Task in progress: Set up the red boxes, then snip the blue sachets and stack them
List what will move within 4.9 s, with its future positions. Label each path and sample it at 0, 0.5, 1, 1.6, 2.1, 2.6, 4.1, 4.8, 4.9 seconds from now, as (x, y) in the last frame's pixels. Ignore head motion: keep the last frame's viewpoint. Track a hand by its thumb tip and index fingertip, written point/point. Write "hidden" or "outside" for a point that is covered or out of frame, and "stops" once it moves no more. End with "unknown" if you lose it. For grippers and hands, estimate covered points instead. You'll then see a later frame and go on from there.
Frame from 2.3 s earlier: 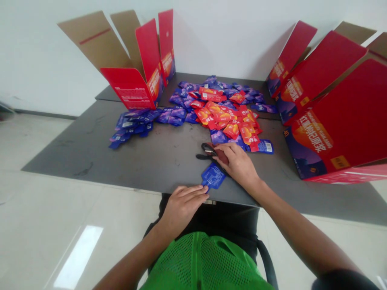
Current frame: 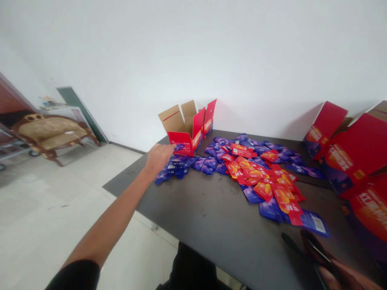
black and brown handheld tool: hidden hidden (321, 269) (320, 270) (320, 273) (324, 275) (243, 218) (230, 248) (236, 227)
blue sachet: (177, 148) (181, 160) hidden hidden hidden hidden hidden hidden hidden
blue sachet: (252, 194) (252, 194) (252, 194) (252, 194) (255, 199) (248, 193) (244, 249) (245, 237) (244, 253)
left hand: (173, 150)/(177, 148) (180, 162)/(183, 161) (187, 165)/(188, 161) (209, 200)/(206, 200) (261, 211)/(258, 197) (249, 201)/(252, 199) (236, 289)/(248, 285) stops

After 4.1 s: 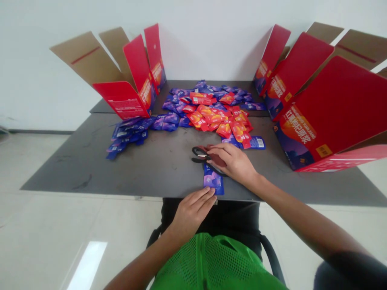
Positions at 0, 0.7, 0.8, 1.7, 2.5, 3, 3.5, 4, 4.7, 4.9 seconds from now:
black and brown handheld tool: (209, 157) (202, 182) (205, 166) (202, 182) (209, 154) (207, 153) (203, 165) (237, 162) (266, 178) (267, 177)
blue sachet: (213, 179) (213, 170) (213, 181) (213, 170) (213, 180) (213, 178) (213, 182) (216, 179) (215, 174) (218, 159)
left hand: (210, 205)/(218, 198) (209, 205)/(215, 199) (209, 205)/(216, 199) (208, 203)/(215, 200) (210, 203)/(215, 199) (209, 202)/(216, 199) (209, 202)/(216, 199) (214, 178)/(214, 173) (225, 157)/(221, 158) (229, 160)/(230, 157)
right hand: (210, 165)/(206, 156) (206, 181)/(201, 173) (207, 170)/(204, 162) (206, 180)/(200, 172) (210, 159)/(207, 150) (208, 158)/(204, 150) (206, 166)/(201, 160) (240, 166)/(240, 155) (266, 180)/(271, 172) (266, 180)/(272, 172)

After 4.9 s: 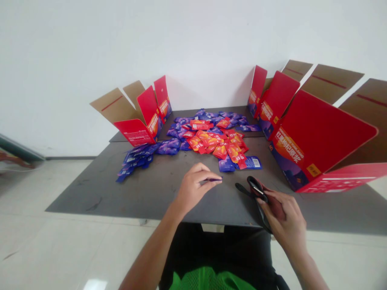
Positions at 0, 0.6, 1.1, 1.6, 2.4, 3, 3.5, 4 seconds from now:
black and brown handheld tool: (261, 199) (247, 189) (202, 189) (198, 196) (196, 195) (194, 203) (192, 203) (199, 178)
blue sachet: (209, 181) (206, 188) (201, 200) (202, 193) (200, 196) (202, 189) (203, 189) (203, 197)
left hand: (219, 182)/(220, 179) (216, 226)/(214, 208) (207, 227)/(212, 217) stops
right hand: (260, 202)/(265, 194) (247, 192)/(249, 182) (204, 190)/(199, 183) (201, 196)/(195, 188) (201, 196)/(194, 188) (198, 201)/(193, 194) (197, 201)/(191, 193) (199, 185)/(196, 175)

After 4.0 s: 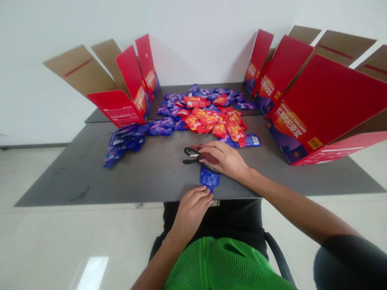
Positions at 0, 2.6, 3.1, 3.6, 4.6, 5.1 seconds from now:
black and brown handheld tool: (201, 157) hidden hidden (255, 163) (255, 171) (255, 171)
blue sachet: (209, 176) (117, 133) (120, 131) (111, 131) stops
blue sachet: (230, 141) (230, 141) (230, 141) (230, 141) (229, 144) (216, 171)
left hand: (211, 201)/(215, 196) (123, 129)/(127, 127) (127, 128)/(124, 123) (161, 160)/(160, 156) (230, 153)/(227, 147) (219, 187)/(218, 181)

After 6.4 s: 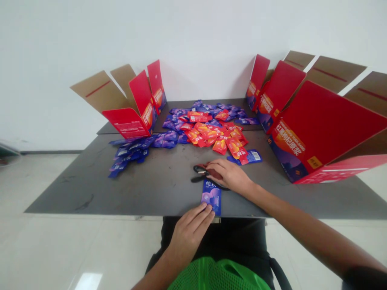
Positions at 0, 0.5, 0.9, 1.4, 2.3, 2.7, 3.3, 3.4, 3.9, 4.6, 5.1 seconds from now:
black and brown handheld tool: (209, 174) (210, 172) (203, 185) (204, 180) (201, 197) (198, 196) (243, 176) (253, 181) (265, 190) (260, 187) (197, 194)
blue sachet: (212, 197) (212, 195) (212, 200) (211, 198) (215, 201) (214, 198) (211, 197) (212, 197) (212, 195) (207, 187) (206, 183)
left hand: (208, 225)/(216, 215) (207, 224)/(216, 216) (207, 224)/(215, 215) (207, 224)/(215, 216) (207, 224)/(215, 217) (208, 223)/(215, 217) (215, 222)/(216, 207) (215, 221)/(217, 204) (198, 204)/(200, 193) (205, 216)/(206, 201) (203, 220)/(207, 209)
right hand: (210, 178)/(207, 170) (210, 177)/(209, 169) (205, 188)/(203, 179) (206, 184)/(204, 176) (202, 198)/(198, 189) (202, 198)/(197, 188) (244, 180)/(245, 169) (255, 184)/(257, 174) (265, 191)/(269, 182) (261, 189)/(263, 180) (198, 195)/(194, 185)

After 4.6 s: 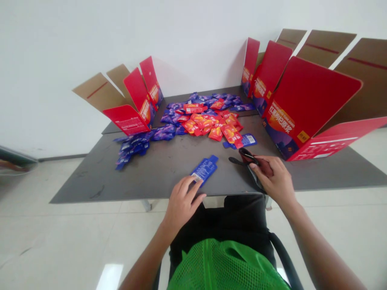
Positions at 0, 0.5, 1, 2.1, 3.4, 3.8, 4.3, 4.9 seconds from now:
black and brown handheld tool: (252, 165) (194, 175) (189, 180) (199, 155) (187, 179) (187, 169) (192, 163) (187, 176)
blue sachet: (204, 170) (203, 167) (201, 167) (201, 174) (201, 166) (199, 179) (200, 177) (202, 170)
left hand: (203, 195)/(203, 181) (202, 199)/(205, 189) (202, 197)/(203, 193) (202, 197)/(204, 189) (201, 196)/(204, 193) stops
right hand: (253, 166)/(255, 158) (194, 177)/(191, 168) (192, 180)/(187, 172) (200, 161)/(198, 154) (190, 178)/(186, 171) (192, 172)/(187, 163) (195, 168)/(190, 159) (191, 177)/(186, 169)

